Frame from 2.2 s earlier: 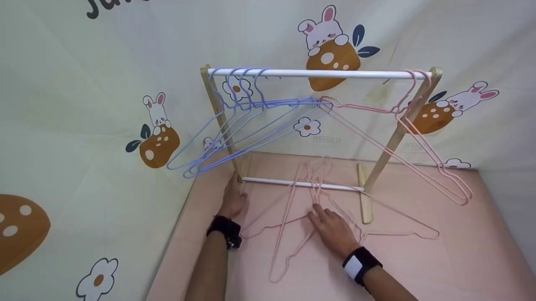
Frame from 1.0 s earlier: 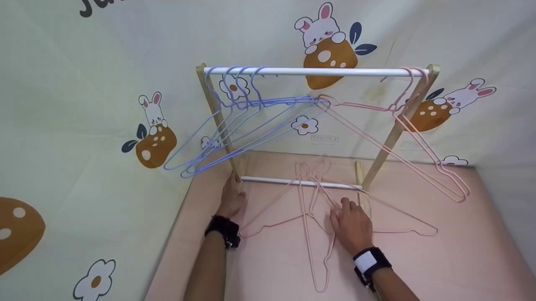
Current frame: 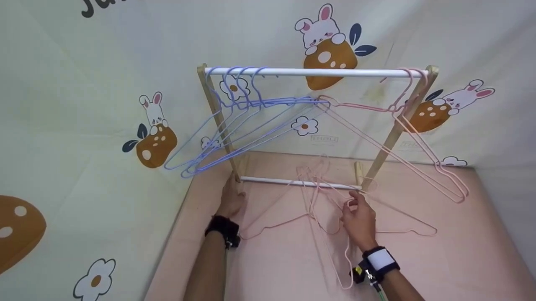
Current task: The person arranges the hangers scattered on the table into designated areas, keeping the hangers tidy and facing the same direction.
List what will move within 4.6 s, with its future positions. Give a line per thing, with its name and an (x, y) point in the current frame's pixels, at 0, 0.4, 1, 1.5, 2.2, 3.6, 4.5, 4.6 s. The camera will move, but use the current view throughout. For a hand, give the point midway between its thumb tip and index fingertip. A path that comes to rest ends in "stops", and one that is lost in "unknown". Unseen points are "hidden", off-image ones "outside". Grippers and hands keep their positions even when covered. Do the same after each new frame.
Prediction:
pink wire hanger: (331, 217) (336, 217) (348, 217) (359, 185) (351, 153) (352, 144) stops
right hand: (344, 201) (348, 199) (354, 197) (367, 170) (355, 139) (346, 122) (358, 137) (360, 141)

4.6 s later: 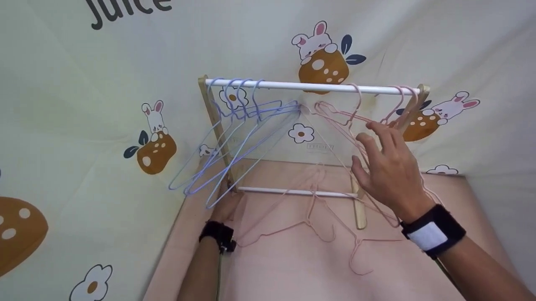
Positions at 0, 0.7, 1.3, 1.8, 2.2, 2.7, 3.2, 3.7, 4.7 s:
pink wire hanger: (288, 210) (288, 210) (288, 210) (289, 210) (289, 213) (291, 226) (290, 232) (300, 240) (336, 204)
right hand: (353, 148) (328, 212) (306, 209) (290, 211) (294, 212) (301, 216) (301, 219) (309, 218) (327, 172)

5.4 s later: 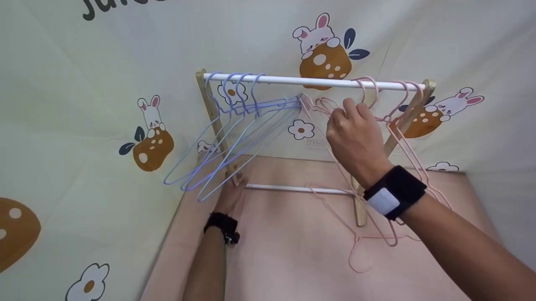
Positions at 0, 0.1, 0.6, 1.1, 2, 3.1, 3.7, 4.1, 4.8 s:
right hand: (336, 117) (335, 116) (328, 117) (332, 119) (336, 118) (318, 165) (319, 200) (318, 215) (345, 223)

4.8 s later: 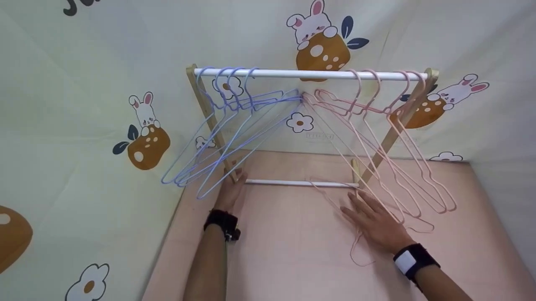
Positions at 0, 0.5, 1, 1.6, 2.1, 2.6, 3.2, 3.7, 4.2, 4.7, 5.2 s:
pink wire hanger: (368, 212) (369, 213) (360, 209) (349, 220) (349, 228) (335, 232) (340, 213) (333, 200) (326, 195) (322, 178) (318, 160)
right hand: (346, 217) (347, 226) (340, 222) (327, 228) (320, 223) (312, 220) (315, 209) (326, 197) (322, 188) (324, 172) (313, 147)

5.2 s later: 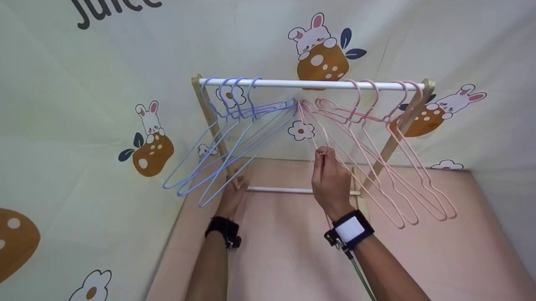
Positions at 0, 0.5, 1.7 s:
pink wire hanger: (318, 167) (318, 158) (318, 149)
right hand: (314, 155) (313, 140) (313, 120)

